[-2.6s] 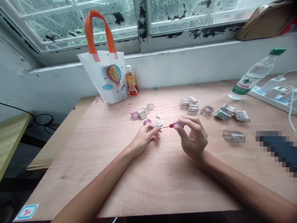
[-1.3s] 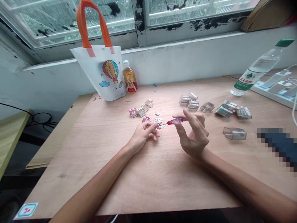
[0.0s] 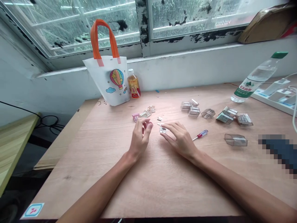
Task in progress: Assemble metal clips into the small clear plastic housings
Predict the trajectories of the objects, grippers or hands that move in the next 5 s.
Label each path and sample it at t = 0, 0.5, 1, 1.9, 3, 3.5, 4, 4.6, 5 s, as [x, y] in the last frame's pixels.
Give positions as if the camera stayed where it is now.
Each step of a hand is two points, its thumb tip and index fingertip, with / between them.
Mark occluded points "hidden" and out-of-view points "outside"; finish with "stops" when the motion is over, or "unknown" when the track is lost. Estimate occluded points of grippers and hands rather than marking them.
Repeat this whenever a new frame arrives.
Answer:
smoky clear plastic cover: [236, 140] [236, 140] [236, 140] [236, 140] [167, 135] [161, 129] [166, 135] [201, 111] [216, 119]
pink plastic housing: [148, 125] [153, 128] [157, 127] [154, 130] [151, 127] [154, 126] [162, 130] [193, 109] [211, 118]
clear insert with metal blade: [162, 129] [164, 129] [163, 128] [156, 132] [153, 127] [158, 128] [164, 133] [197, 110] [214, 118]
left hand: [151, 124]/[151, 121] [153, 130]/[154, 120] [162, 133]/[162, 121] [156, 126]/[160, 126] [148, 120]/[156, 120] [153, 123]/[159, 119] [162, 130]/[167, 123] [164, 135]/[166, 125] [156, 130]/[157, 122]
right hand: [162, 134]/[160, 126] [163, 132]/[162, 125] [163, 132]/[160, 124] [157, 139]/[152, 127] [171, 142]/[169, 131] [163, 135]/[163, 124] [164, 143]/[161, 127] [201, 116]/[202, 107] [213, 122]/[214, 116]

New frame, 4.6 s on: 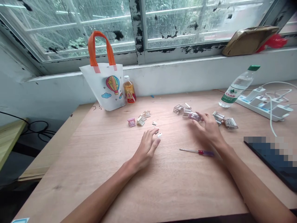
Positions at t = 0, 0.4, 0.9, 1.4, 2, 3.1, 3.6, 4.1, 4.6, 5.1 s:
smoky clear plastic cover: [193, 116] [208, 123] [212, 124] [213, 124] [215, 127] stops
pink plastic housing: [186, 114] [203, 122] [209, 124] [210, 124] stops
clear insert with metal blade: [189, 115] [205, 122] hidden hidden hidden hidden hidden hidden hidden hidden
pale green plastic housing: [141, 121] [141, 121] [141, 121] [141, 121] [141, 121] [147, 127] [152, 123] [150, 125] [149, 126] [149, 128]
left hand: [159, 140]/[161, 130] [152, 134]/[152, 126] [144, 128]/[144, 123] [137, 125]/[137, 118] [140, 125]/[140, 115] [146, 123]/[146, 121] [151, 126]/[150, 117] [151, 128]/[154, 119] [154, 129]/[157, 120] [154, 130]/[158, 124]
right hand: [194, 121]/[195, 112] [204, 126]/[205, 120] [205, 124]/[207, 122] [206, 123]/[207, 118] [167, 125]/[163, 122] [149, 132]/[148, 130] [153, 127]/[151, 125] [151, 131]/[151, 127] [150, 133]/[147, 124] [151, 132]/[146, 125]

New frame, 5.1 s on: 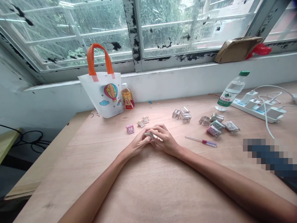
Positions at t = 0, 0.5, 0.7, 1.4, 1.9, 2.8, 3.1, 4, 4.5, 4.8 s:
left hand: [153, 137]/[157, 131] [153, 135]/[152, 130] [153, 136]/[153, 131] [154, 137]/[154, 130] [152, 135]/[155, 126] [154, 136]/[155, 126] [153, 135]/[154, 124] [150, 133]/[154, 125] [153, 135]/[157, 127] [154, 137]/[157, 127]
right hand: [150, 139]/[145, 132] [154, 135]/[152, 136] [153, 136]/[152, 138] [156, 134]/[154, 140] [155, 136]/[153, 135] [155, 136]/[154, 135] [156, 135]/[153, 133] [152, 138]/[152, 139] [155, 137]/[157, 144] unknown

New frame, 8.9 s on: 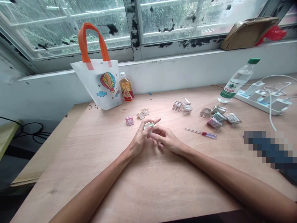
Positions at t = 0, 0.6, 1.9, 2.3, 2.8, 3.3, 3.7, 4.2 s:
pale green plastic housing: [148, 126] [152, 127] [139, 126] [137, 124] stops
clear plastic insert: hidden [154, 130] [156, 143] [156, 143] [159, 142] [162, 126] stops
small metal blade: hidden hidden hidden hidden [165, 131] [167, 129] [174, 120] [171, 122]
left hand: [151, 127]/[154, 123] [152, 126]/[156, 122] [142, 132]/[142, 121] [160, 149]/[157, 137] [159, 145]/[159, 139] [163, 129]/[161, 124] [163, 129]/[161, 124] [165, 127]/[160, 123]
right hand: [151, 136]/[149, 135] [154, 129]/[153, 133] [164, 137]/[161, 134] [164, 136]/[159, 134] [167, 131]/[165, 130] [167, 130]/[168, 132] [175, 120]/[176, 124] [173, 123]/[173, 122]

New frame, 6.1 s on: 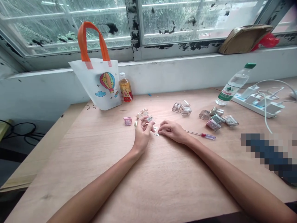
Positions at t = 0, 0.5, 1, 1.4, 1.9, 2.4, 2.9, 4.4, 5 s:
clear plastic insert: [149, 120] [153, 121] [158, 125] [158, 126] [159, 127] [158, 127] [159, 127] [162, 126] [170, 137]
small metal blade: [150, 119] [153, 120] [159, 123] [160, 126] [161, 126] [160, 126] [160, 126] [162, 125] [171, 137]
left hand: [154, 122]/[149, 118] [157, 124]/[153, 119] [162, 128]/[157, 122] [164, 131]/[157, 126] [162, 130]/[158, 127] [161, 130]/[158, 127] [162, 130]/[159, 127] [164, 130]/[161, 124] [172, 143]/[168, 138]
right hand: [159, 132]/[158, 134] [160, 132]/[158, 133] [165, 123]/[166, 125] [163, 127]/[163, 128] [162, 128]/[162, 129] [163, 127]/[161, 128] [163, 127]/[162, 128] [167, 122]/[163, 121] [204, 137]/[202, 135]

